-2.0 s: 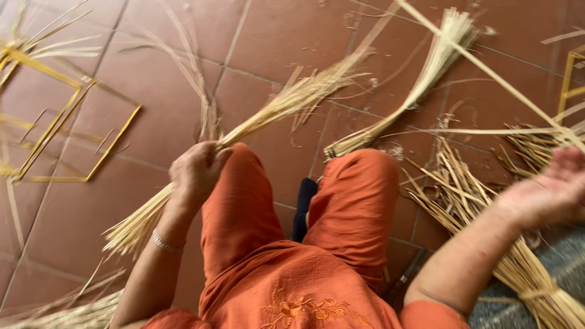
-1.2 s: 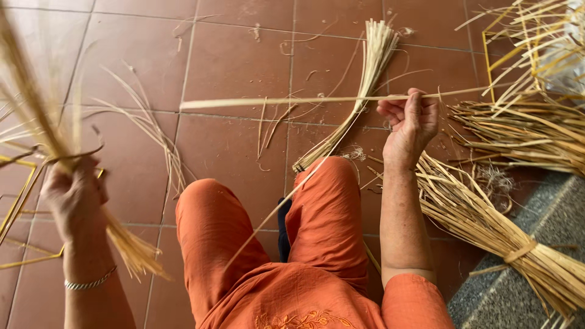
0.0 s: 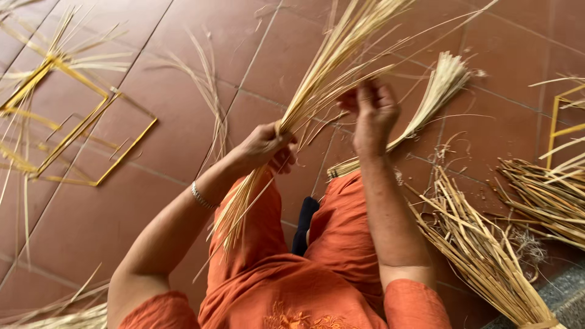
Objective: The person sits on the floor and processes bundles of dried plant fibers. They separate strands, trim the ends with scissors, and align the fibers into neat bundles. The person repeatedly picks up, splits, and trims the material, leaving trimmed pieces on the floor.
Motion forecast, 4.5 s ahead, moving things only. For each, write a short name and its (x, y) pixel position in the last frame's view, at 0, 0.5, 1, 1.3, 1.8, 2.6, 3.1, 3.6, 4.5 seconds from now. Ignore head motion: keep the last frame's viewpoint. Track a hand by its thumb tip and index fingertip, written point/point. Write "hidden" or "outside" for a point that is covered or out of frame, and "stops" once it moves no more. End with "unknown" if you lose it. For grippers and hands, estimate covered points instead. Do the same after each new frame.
golden fiber bundle: (306, 91) (307, 88) (319, 98) (332, 99) (313, 92) (313, 101) (312, 98) (255, 81) (217, 56)
curly brown binding strip: (280, 129) (276, 130) (281, 140) (281, 148) (281, 161) stops
long thin fiber strand: hidden hidden hidden (403, 84) (407, 112) (413, 121) (382, 130) (445, 126) (306, 128)
left hand: (291, 131)/(294, 142) (289, 136)/(290, 147) (289, 147)/(289, 160) (290, 152)/(290, 166) (287, 144)/(290, 152) (288, 151)/(288, 160) (287, 150)/(289, 158) (251, 126)/(254, 133) (241, 90)/(252, 95)
right hand: (363, 83)/(359, 80) (355, 101)/(353, 96) (385, 98)/(377, 96) (403, 89)/(398, 83) (416, 105)/(410, 109) (423, 115)/(419, 113) (370, 131)/(360, 133) (480, 125)/(469, 128) (315, 159)/(311, 151)

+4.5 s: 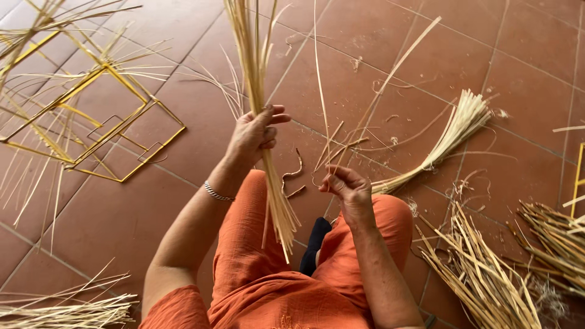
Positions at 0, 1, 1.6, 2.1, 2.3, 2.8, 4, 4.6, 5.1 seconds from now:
golden fiber bundle: (251, 73) (249, 96) (234, 101) (224, 108) (218, 96) (192, 96) (210, 96) (198, 101) (202, 104)
black scissors: hidden hidden hidden hidden (374, 241) (352, 231) (297, 166) (306, 172) (307, 171)
long thin fiber strand: (327, 146) (279, 151) hidden hidden hidden hidden hidden hidden hidden
left hand: (270, 106)/(279, 111) (273, 106)/(270, 96) (250, 107)/(260, 108) (243, 112)/(249, 111) (235, 102)/(239, 103) (208, 90)/(213, 94) (233, 103)/(236, 99) (225, 104)/(233, 101) (230, 113)/(241, 114)
right hand: (333, 177)/(330, 169) (297, 202)/(295, 200) (332, 174)/(327, 176) (404, 186)/(397, 188) (399, 218)/(398, 218) (350, 251)/(357, 242) (301, 194)/(311, 169) (304, 193)/(314, 178) (301, 191)/(313, 178)

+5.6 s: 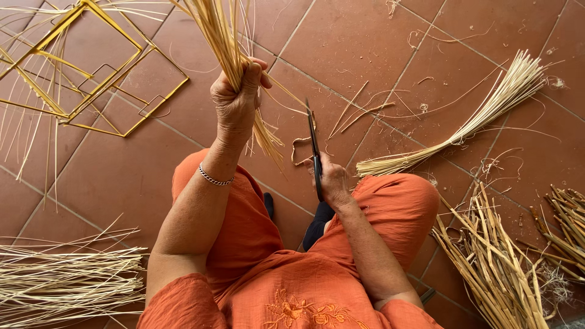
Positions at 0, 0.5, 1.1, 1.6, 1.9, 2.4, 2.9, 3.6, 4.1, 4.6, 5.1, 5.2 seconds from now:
golden fiber bundle: (226, 50) (223, 49) (211, 54) (168, 56) (166, 62) (166, 59) (188, 65) (189, 69) (163, 78) (180, 89) (196, 82) (217, 84)
black scissors: (315, 148) (320, 142) (317, 146) (297, 173) (284, 181) (295, 191) stops
left hand: (254, 66)/(264, 68) (252, 69)/(262, 71) (239, 66)/(250, 69) (193, 54)/(206, 52) (185, 60)/(199, 60) (188, 58)/(203, 55) (220, 73)/(226, 78) (232, 88)/(239, 86) (220, 102)/(223, 95) (226, 114)/(230, 113) (234, 113)/(244, 121) (240, 110)/(251, 120)
right hand: (307, 162)/(317, 158) (307, 157)/(324, 143) (307, 156)/(316, 157) (289, 180)/(302, 175) (285, 199)/(292, 181) (302, 154)/(301, 157) (262, 156)/(270, 141) (312, 130)/(277, 130) (295, 143)/(262, 141) (278, 147)/(250, 144) (278, 143)/(253, 145) (285, 137)/(265, 139)

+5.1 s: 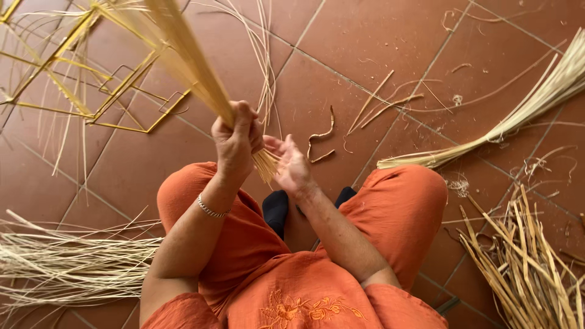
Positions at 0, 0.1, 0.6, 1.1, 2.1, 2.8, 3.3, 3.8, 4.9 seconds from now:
golden fiber bundle: (201, 78) (225, 77) (336, 71) (363, 95) (374, 93) (375, 102) (366, 114) (318, 92) (250, 88)
long thin fiber strand: hidden hidden hidden hidden hidden (453, 76) (447, 94) (445, 120) (305, 155)
left hand: (242, 110)/(254, 117) (250, 105)/(262, 116) (301, 138)/(307, 159) (324, 148)/(324, 159) (324, 161)/(322, 163) (321, 166)/(319, 163) (306, 156)/(301, 154) (278, 135)/(269, 138) (274, 108)/(284, 110)
right hand: (293, 136)/(268, 138) (301, 130)/(280, 131) (324, 115)/(310, 113) (342, 118)/(330, 123) (404, 108)/(411, 102) (453, 78)/(451, 79) (452, 93)/(448, 98) (463, 121)/(463, 124) (311, 166)/(310, 164)

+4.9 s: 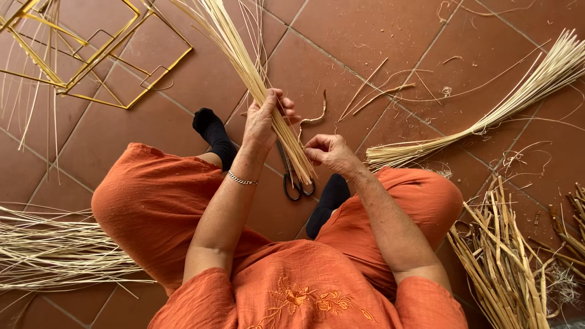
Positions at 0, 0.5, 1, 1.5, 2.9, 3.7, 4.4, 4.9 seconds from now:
golden fiber bundle: (245, 69) (222, 61) (218, 53) (226, 49) (255, 53) (269, 39) (271, 35) (283, 52)
pale cream fiber bundle: (477, 127) (477, 127) (477, 127) (477, 127) (477, 127) (487, 105) (497, 144) (450, 166)
left hand: (269, 91)/(280, 93) (259, 92)/(268, 93) (254, 90)/(262, 96) (272, 95)/(270, 95) (284, 112)/(284, 112) (288, 112)/(288, 111) (287, 108)/(287, 106) (293, 121)/(290, 115)
right hand: (306, 152)/(305, 151) (275, 144)/(276, 135) (308, 125)/(285, 130) (331, 121)/(330, 121) (315, 129)/(317, 124) (440, 126)/(443, 131) (464, 176)/(465, 170) (395, 189)/(407, 195)

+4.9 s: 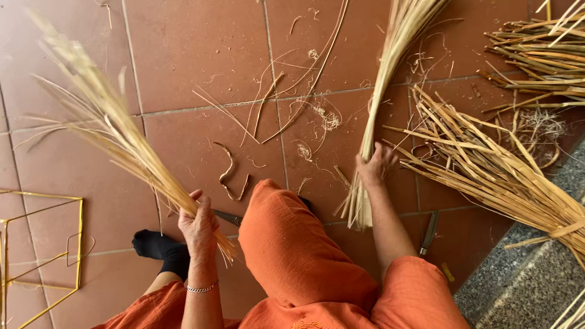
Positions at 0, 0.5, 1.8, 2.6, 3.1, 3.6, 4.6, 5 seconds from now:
golden fiber bundle: (137, 155) (139, 144) (134, 136) (256, 104) (138, 108) (63, 196) (29, 247) (15, 256)
pale cream fiber bundle: (377, 101) (387, 97) (387, 97) (387, 97) (387, 97) (392, 91) (313, 175) (330, 105)
left hand: (205, 197)/(200, 192) (212, 193)/(211, 189) (193, 181)/(195, 183) (267, 151)/(268, 149) (196, 168)/(200, 163) (118, 206)/(125, 210) (84, 239)/(91, 242) (77, 254)/(84, 254)
right hand: (354, 149)/(369, 144) (284, 118)/(291, 122) (378, 148)/(379, 158) (352, 116)/(353, 119) (352, 139)/(374, 131) (389, 158)/(390, 154) (366, 217)/(361, 206) (357, 125)/(357, 131)

